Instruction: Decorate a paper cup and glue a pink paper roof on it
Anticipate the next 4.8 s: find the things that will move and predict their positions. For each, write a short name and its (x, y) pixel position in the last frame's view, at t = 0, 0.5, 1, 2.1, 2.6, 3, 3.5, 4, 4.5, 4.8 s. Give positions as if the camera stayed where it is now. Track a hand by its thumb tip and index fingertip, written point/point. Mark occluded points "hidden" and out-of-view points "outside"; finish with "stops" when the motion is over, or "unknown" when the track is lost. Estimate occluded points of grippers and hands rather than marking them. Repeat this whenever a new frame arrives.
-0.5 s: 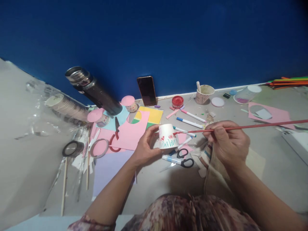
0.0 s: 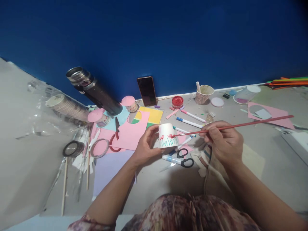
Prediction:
decorated white paper cup: (167, 136) (168, 136) (168, 137) (163, 135) (174, 142) (174, 149) (159, 139) (173, 146) (169, 142) (163, 141)
long red paintbrush: (232, 126) (240, 128) (236, 128) (250, 133) (197, 155) (189, 154) (200, 146) (199, 159) (216, 164) (239, 146)
left hand: (167, 151)/(160, 127) (168, 150)/(162, 128) (168, 151)/(162, 128) (162, 149)/(158, 124) (171, 161)/(168, 127) (164, 155)/(173, 135) (162, 158)/(162, 129) (173, 169)/(171, 131) (168, 159)/(164, 133) (163, 156)/(156, 132)
right hand: (211, 126)/(207, 131) (210, 128)/(207, 132) (207, 129)/(204, 133) (220, 120)/(214, 120) (176, 160)/(181, 131) (174, 164)/(175, 138) (184, 144)/(188, 125) (178, 167)/(183, 133) (196, 149)/(196, 135) (231, 141)/(215, 141)

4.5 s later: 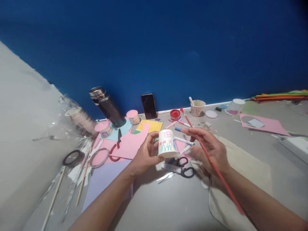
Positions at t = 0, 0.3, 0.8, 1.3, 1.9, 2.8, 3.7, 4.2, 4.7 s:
long red paintbrush: (209, 157) (215, 135) (201, 139) (200, 142) (203, 140) (201, 141) (204, 142) stops
left hand: (166, 160)/(162, 136) (161, 159)/(155, 137) (163, 164)/(158, 140) stops
right hand: (190, 145)/(188, 132) (216, 132)/(204, 135) (200, 138)/(199, 141) (201, 140)/(199, 143) (200, 138)/(197, 143) (201, 140)/(199, 144) (204, 139)/(201, 143) (204, 139)/(201, 144) (203, 141)/(199, 145)

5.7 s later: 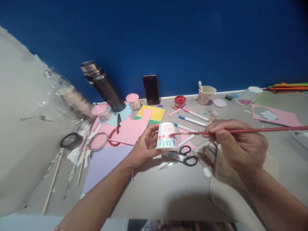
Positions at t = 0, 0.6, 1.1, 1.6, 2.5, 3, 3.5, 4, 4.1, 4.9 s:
decorated white paper cup: (167, 137) (152, 126) (145, 122) (139, 119) (174, 141) (183, 140) (162, 124) (172, 120) (174, 121) (175, 123)
long red paintbrush: (240, 132) (248, 130) (208, 68) (187, 73) (189, 72) stops
white marker with green cap: (186, 128) (186, 128) (186, 128) (186, 128) hidden hidden (181, 127) (188, 123) (187, 122) (191, 124)
left hand: (165, 152)/(162, 127) (154, 134)/(145, 119) (148, 129)/(136, 114) (138, 128)/(138, 118) (170, 151)/(174, 130) (174, 156)/(178, 123) (159, 130)/(156, 116) (169, 129)/(174, 116) (173, 136)/(176, 117) (134, 146)/(137, 141)
right hand: (217, 129)/(210, 133) (205, 120)/(200, 121) (193, 79)/(189, 86) (182, 86)/(187, 82) (181, 151)/(179, 121) (185, 152)/(183, 123) (189, 127)/(187, 126) (194, 125)/(195, 128) stops

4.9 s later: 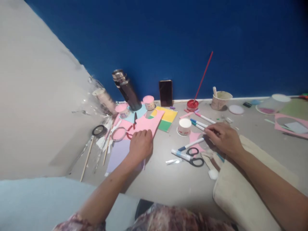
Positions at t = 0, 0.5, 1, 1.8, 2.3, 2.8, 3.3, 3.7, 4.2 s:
pink paper sheet with round cutouts: (146, 126) (147, 144) (173, 164) (180, 163) (182, 166) stops
black-handled scissors: (189, 158) (190, 153) (205, 145) stops
white and light blue glue stick: (181, 155) (181, 151) (200, 140) (211, 130) (213, 125) stops
white marker with dark blue cap: (191, 144) (200, 141) (220, 135) (212, 137) stops
left hand: (147, 142)/(150, 138) (139, 155)/(142, 156) (168, 185)/(174, 181) (172, 187)/(177, 187) (163, 163)/(173, 165) (179, 170)/(178, 176) (148, 138)/(150, 140) (113, 121)/(113, 120) (124, 136)/(119, 123)
right hand: (207, 131)/(206, 134) (186, 156)/(185, 152) (203, 143)/(203, 141) (211, 133)/(217, 132) (229, 128)/(228, 132) (218, 125)/(218, 129) (213, 128)/(213, 132) (214, 128)/(215, 130) (214, 127)/(214, 129)

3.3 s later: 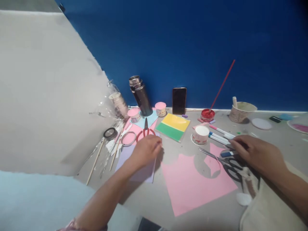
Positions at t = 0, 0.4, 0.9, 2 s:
metal bangle ring: (128, 139) (128, 139) (131, 135) (184, 180)
left hand: (159, 145)/(161, 147) (125, 124)/(125, 123) (134, 140)/(130, 126) (180, 197)/(176, 171)
right hand: (234, 142)/(233, 146) (236, 142)/(236, 144) (236, 141)/(235, 142) (210, 192)/(217, 198)

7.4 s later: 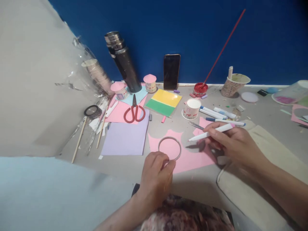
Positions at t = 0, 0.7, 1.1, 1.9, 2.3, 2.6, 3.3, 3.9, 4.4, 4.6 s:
white marker with pink ends: (212, 132) (168, 124) (179, 124) (197, 167) (190, 177) (182, 177) (184, 135) (158, 150) (147, 154) (146, 143)
left hand: (167, 166)/(176, 163) (168, 166)/(175, 164) (168, 165)/(175, 162) (167, 164)/(176, 162) (163, 163)/(173, 151) (163, 163)/(170, 150) (188, 194)/(191, 174) (205, 191)/(196, 177) (204, 189)/(197, 167) (203, 189)/(196, 171)
right hand: (206, 129)/(205, 133) (165, 123)/(170, 130) (176, 123)/(178, 130) (191, 166)/(189, 169) (186, 175)/(183, 177) (180, 177)/(176, 180) (175, 134)/(178, 139) (154, 157)/(165, 158) (148, 159)/(155, 158) (145, 149)/(153, 149)

